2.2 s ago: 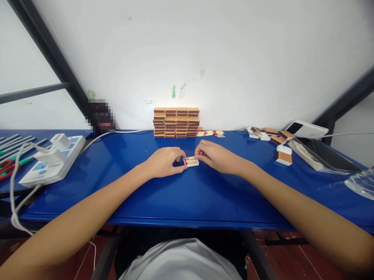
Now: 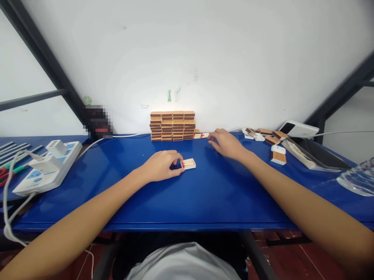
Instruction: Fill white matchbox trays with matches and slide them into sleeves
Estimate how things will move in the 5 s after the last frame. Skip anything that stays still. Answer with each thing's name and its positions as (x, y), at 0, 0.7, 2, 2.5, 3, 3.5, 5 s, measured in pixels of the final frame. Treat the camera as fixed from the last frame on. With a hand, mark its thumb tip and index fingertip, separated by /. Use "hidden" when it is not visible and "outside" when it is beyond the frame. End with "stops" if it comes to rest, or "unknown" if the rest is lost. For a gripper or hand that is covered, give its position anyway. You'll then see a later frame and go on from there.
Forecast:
right hand: (209, 142)/(207, 143) (219, 138)/(217, 137) (218, 139)/(218, 140) (217, 138)/(216, 139) (215, 140)/(215, 141) (213, 141)/(216, 143) (218, 142)/(219, 146)

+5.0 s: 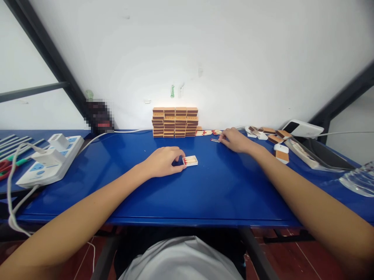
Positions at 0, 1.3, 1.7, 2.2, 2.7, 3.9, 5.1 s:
white matchbox tray: (191, 161) (189, 161) (190, 161) (189, 160) (189, 161) (190, 160) (188, 153)
brown matchbox sleeve: (254, 130) (254, 130) (254, 130) (254, 130) (254, 129) hidden (202, 153)
small bunch of red-tipped matches: (216, 141) (189, 159) (189, 159) hidden hidden hidden hidden
left hand: (185, 166)/(184, 162) (185, 166)/(183, 162) (185, 166)/(183, 162) (183, 166)/(184, 162) (184, 167)/(183, 162) (186, 167)/(185, 157) (185, 159)/(185, 154)
right hand: (220, 139)/(221, 144) (192, 159)/(193, 161) (192, 159)/(193, 160) (191, 157)/(195, 159) (247, 129)/(250, 131) unknown

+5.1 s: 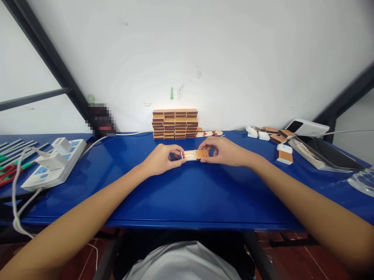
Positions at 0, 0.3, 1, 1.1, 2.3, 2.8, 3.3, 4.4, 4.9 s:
brown matchbox sleeve: (202, 154) (210, 158) (204, 155) (203, 156) (190, 161) (188, 143) hidden (158, 111) (158, 111)
left hand: (185, 161)/(185, 156) (184, 161)/(184, 156) (186, 162)/(185, 157) (186, 162)/(185, 157) (194, 170)/(187, 152) (182, 148)/(180, 145) (164, 119)/(163, 114) (168, 143)/(178, 131) (171, 145)/(180, 139)
right hand: (201, 161)/(200, 153) (203, 153)/(203, 147) (206, 162)/(203, 155) (204, 163)/(201, 156) (190, 149)/(179, 144) (193, 140)/(187, 135) (196, 140)/(192, 136) (224, 132)/(224, 136) (248, 127)/(249, 129)

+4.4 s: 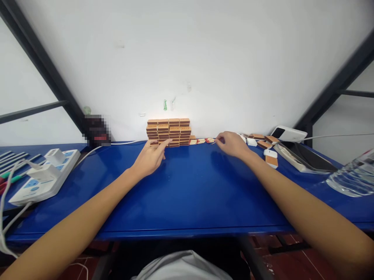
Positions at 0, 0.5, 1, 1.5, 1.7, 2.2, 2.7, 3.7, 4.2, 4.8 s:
white matchbox tray: (243, 137) (238, 137) (232, 132) (188, 170) stops
pile of red-tipped matches: (203, 141) (203, 141) (203, 141) (203, 141) (203, 141) (203, 141) (202, 142) (197, 143) (195, 148) (191, 151)
left hand: (163, 152)/(172, 140) (166, 153)/(175, 147) (173, 158)/(175, 157) (183, 173)/(184, 161) (185, 175)/(188, 163) (184, 175)/(189, 164) (185, 177)/(189, 166) (183, 175)/(187, 163) (185, 175)/(190, 164) (185, 176)/(191, 170)
right hand: (216, 140)/(216, 143) (238, 134)/(239, 136) (229, 135)/(229, 136) (199, 162)/(194, 163) (213, 144)/(207, 140) (216, 144)/(206, 138) (216, 145)/(205, 138) (206, 141)/(197, 142) (206, 144)/(198, 146) (195, 144)/(195, 142)

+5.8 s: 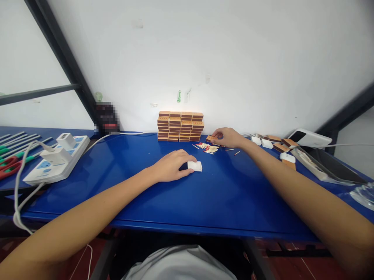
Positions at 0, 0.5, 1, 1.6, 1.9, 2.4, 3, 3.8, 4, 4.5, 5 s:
small bunch of red-tipped matches: hidden hidden (197, 146) (200, 158) (203, 158) (203, 158) (192, 165) hidden hidden hidden hidden
few red-tipped matches: hidden hidden hidden hidden hidden hidden hidden (199, 158) (201, 158) (202, 157) (193, 166)
left hand: (193, 171)/(198, 165) (190, 168)/(192, 160) (187, 166)/(187, 162) (188, 166)/(187, 162) (189, 168)/(189, 163) (189, 168)/(188, 163) (191, 169)/(188, 165) stops
right hand: (211, 141)/(212, 139) (207, 139)/(207, 139) (199, 147)/(201, 149) (204, 157)/(206, 160) (207, 157)/(208, 160) (207, 157)/(208, 160) (196, 163)/(197, 168) (203, 158)/(204, 159) (205, 156)/(205, 159) (206, 154)/(205, 157) (197, 163)/(198, 167)

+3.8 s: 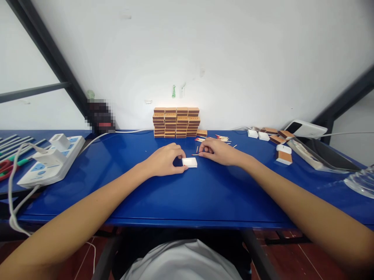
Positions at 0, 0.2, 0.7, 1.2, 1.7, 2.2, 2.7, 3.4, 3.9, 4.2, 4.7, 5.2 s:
few red-tipped matches: (196, 154) (198, 153) (199, 152) (190, 162) hidden hidden hidden hidden hidden hidden hidden hidden
few red-tipped matches: hidden hidden hidden hidden (206, 147) (204, 149) (190, 161) hidden hidden hidden hidden hidden
few red-tipped matches: hidden hidden hidden hidden hidden hidden hidden (206, 146) (206, 146) (206, 147) (190, 161) (190, 161)
right hand: (200, 154)/(201, 155) (202, 151)/(202, 154) (202, 149)/(202, 152) (194, 159)/(195, 162) (212, 143)/(212, 146) (206, 147)/(209, 150) (193, 158)/(194, 160) (210, 146)/(211, 148) (209, 147)/(211, 149) (208, 147)/(212, 150) (194, 159)/(195, 161) (195, 159)/(196, 162)

